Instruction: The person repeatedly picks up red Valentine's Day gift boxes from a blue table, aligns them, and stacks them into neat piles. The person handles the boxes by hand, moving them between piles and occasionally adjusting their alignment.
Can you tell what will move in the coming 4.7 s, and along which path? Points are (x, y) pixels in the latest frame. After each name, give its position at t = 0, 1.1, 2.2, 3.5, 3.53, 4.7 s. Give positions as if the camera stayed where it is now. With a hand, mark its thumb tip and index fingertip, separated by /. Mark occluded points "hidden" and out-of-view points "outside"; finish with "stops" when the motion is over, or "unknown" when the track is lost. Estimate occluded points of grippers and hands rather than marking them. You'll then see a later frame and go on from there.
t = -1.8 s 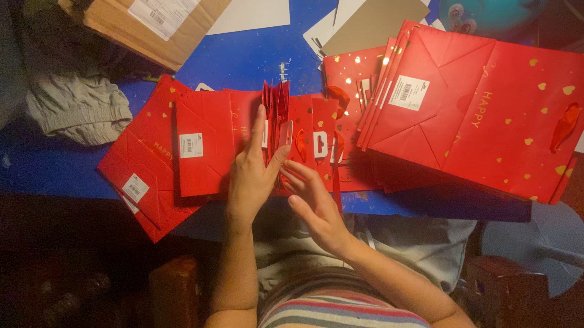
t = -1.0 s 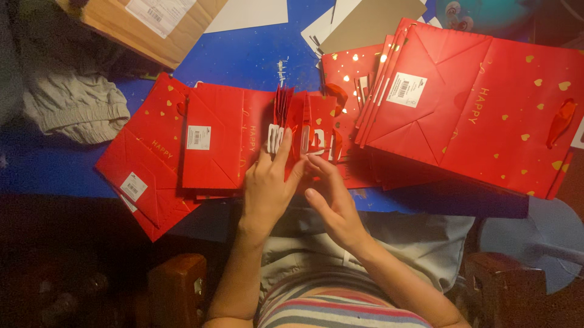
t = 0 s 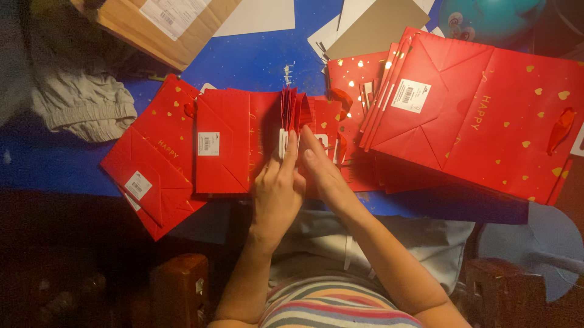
left hand: (293, 173)/(291, 131) (284, 178)/(285, 138) (293, 186)/(297, 141) (285, 181)/(282, 144) (282, 182)/(278, 144) (286, 177)/(276, 136)
right hand: (306, 150)/(304, 127) (293, 147)/(273, 150) (334, 206)/(324, 178) (300, 171)/(289, 136) (300, 173)/(284, 142) (314, 142)/(303, 118)

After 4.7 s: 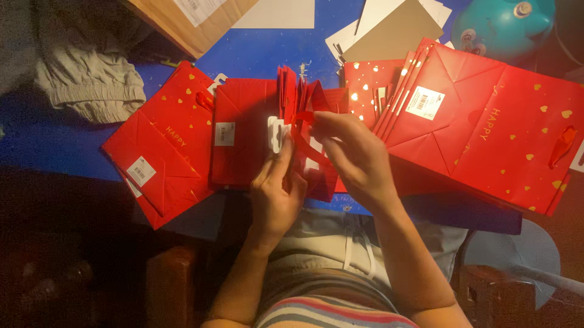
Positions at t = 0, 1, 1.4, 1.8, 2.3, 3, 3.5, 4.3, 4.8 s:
stack of red gift bags with gold hearts: (272, 137) (284, 131) (284, 131) (284, 130) (290, 136) (279, 121) (280, 144) (419, 106) (438, 126)
left hand: (292, 173)/(287, 131) (271, 177)/(262, 134) (273, 177)/(264, 133) (277, 172)/(269, 130) (336, 188)/(335, 157) (316, 141)/(312, 78) (315, 158)/(342, 134) (491, 165)/(543, 146) (469, 174)/(493, 145)
right hand: (326, 140)/(318, 116) (303, 170)/(311, 156) (311, 157)/(313, 138) (337, 152)/(341, 122) (330, 160)/(356, 119) (350, 156)/(363, 139) (329, 175)/(376, 130) (520, 150)/(541, 128) (482, 158)/(494, 138)

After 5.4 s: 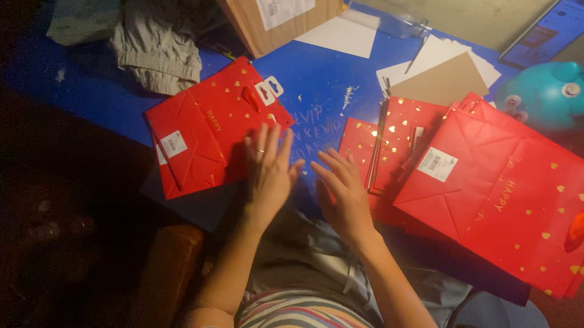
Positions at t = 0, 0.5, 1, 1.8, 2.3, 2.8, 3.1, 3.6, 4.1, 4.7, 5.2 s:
stack of red gift bags with white hang tags: (214, 130) (212, 128) (217, 129) (264, 129) (319, 159) (318, 129) (320, 116) (302, 131) (294, 126) (290, 114) (282, 116)
left hand: (302, 160)/(289, 129) (283, 145)/(251, 113) (243, 130)/(242, 142) (274, 164)/(268, 146) (346, 233)/(336, 180) (332, 152)/(347, 108) (337, 148)/(374, 103) (345, 176)/(363, 155) (426, 312)/(441, 273) outside/(578, 315) (396, 209)/(401, 160)
right hand: (319, 182)/(314, 162) (279, 136)/(281, 113) (280, 135)/(288, 110) (317, 164)/(319, 142) (359, 207)/(355, 201) (343, 188)/(344, 172) (335, 188)/(375, 159) (330, 180)/(352, 159) (351, 163)/(353, 157) (349, 164)/(356, 157) (359, 173)/(377, 150)

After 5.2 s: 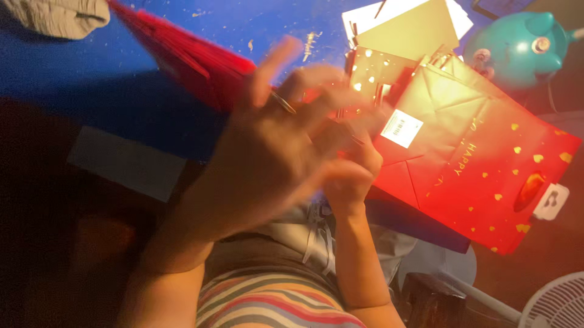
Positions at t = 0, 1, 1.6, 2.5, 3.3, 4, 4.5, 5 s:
stack of red gift bags with white hang tags: (224, 77) (236, 101) (280, 112) (415, 142) (397, 156) (316, 196) (310, 189) (309, 177)
left hand: (357, 188)/(365, 135) (322, 119)/(330, 100) (407, 151)/(464, 126) (430, 224)/(487, 145) (434, 137)/(451, 53) (286, 210)/(264, 167) (258, 223)/(242, 140) (296, 226)/(300, 141)
right hand: (321, 137)/(340, 112) (301, 144)/(357, 107) (384, 156)/(403, 135) (390, 229)/(443, 231) (389, 196)/(453, 209) (334, 228)/(402, 201) (327, 240)/(401, 195) (308, 228)/(348, 160)

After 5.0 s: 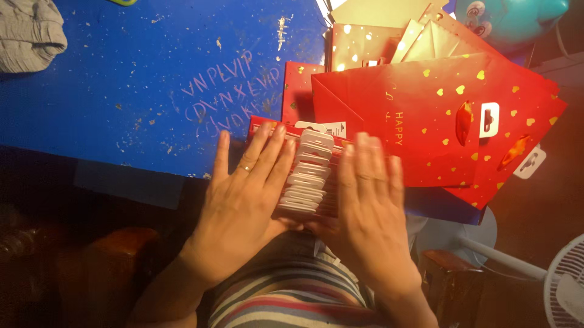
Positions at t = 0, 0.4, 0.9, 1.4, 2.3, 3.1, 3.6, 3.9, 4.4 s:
stack of red gift bags with white hang tags: (306, 173) (307, 174) (311, 172) (313, 179) (313, 177) (312, 178) (311, 183) (311, 190) (314, 185)
left hand: (300, 224)/(289, 138) (294, 210)/(290, 138) (292, 201)/(297, 127) (277, 196)/(293, 170) (277, 231)/(266, 214) (309, 238)/(299, 182) (312, 265)/(303, 183) (316, 274)/(297, 202) (318, 257)/(308, 185)
right hand: (314, 224)/(342, 150) (320, 219)/(346, 143) (313, 203)/(342, 132) (330, 216)/(341, 157) (327, 223)/(326, 184) (321, 229)/(334, 179) (322, 245)/(320, 215) (318, 254)/(320, 221) (323, 239)/(327, 194)

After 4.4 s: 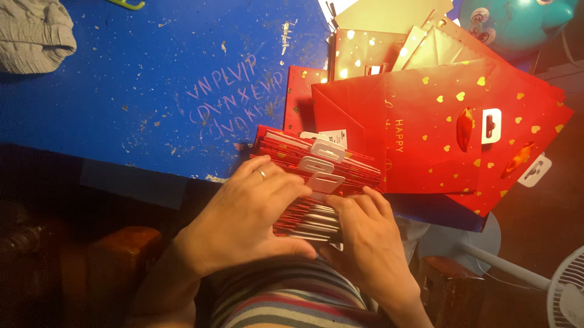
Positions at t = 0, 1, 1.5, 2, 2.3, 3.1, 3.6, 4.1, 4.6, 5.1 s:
stack of red gift bags with white hang tags: (315, 189) (303, 195) (296, 198) (297, 197) (294, 204) (305, 203) (303, 185) (250, 185) (186, 117) (175, 113)
single red gift bag with gold hearts: (400, 129) (400, 129) (400, 129) (400, 129) (400, 129) (400, 129) (400, 129) (400, 129) (400, 129) (399, 150)
left hand: (317, 260)/(308, 188) (288, 196)/(292, 151) (276, 173)/(299, 156) (286, 182)/(297, 160) (292, 177)/(287, 170) (313, 191)/(320, 150) (291, 206)/(303, 134) (257, 169)/(258, 103) (286, 163)/(271, 120) (369, 123)/(380, 69)
right hand: (323, 242)/(328, 198) (317, 250)/(326, 201) (322, 249)/(318, 191) (322, 246)/(321, 192) (324, 251)/(312, 201) (308, 238)/(313, 189) (312, 210)/(322, 145) (269, 166)/(282, 116) (199, 74)/(230, 18) (397, 141)/(441, 113)

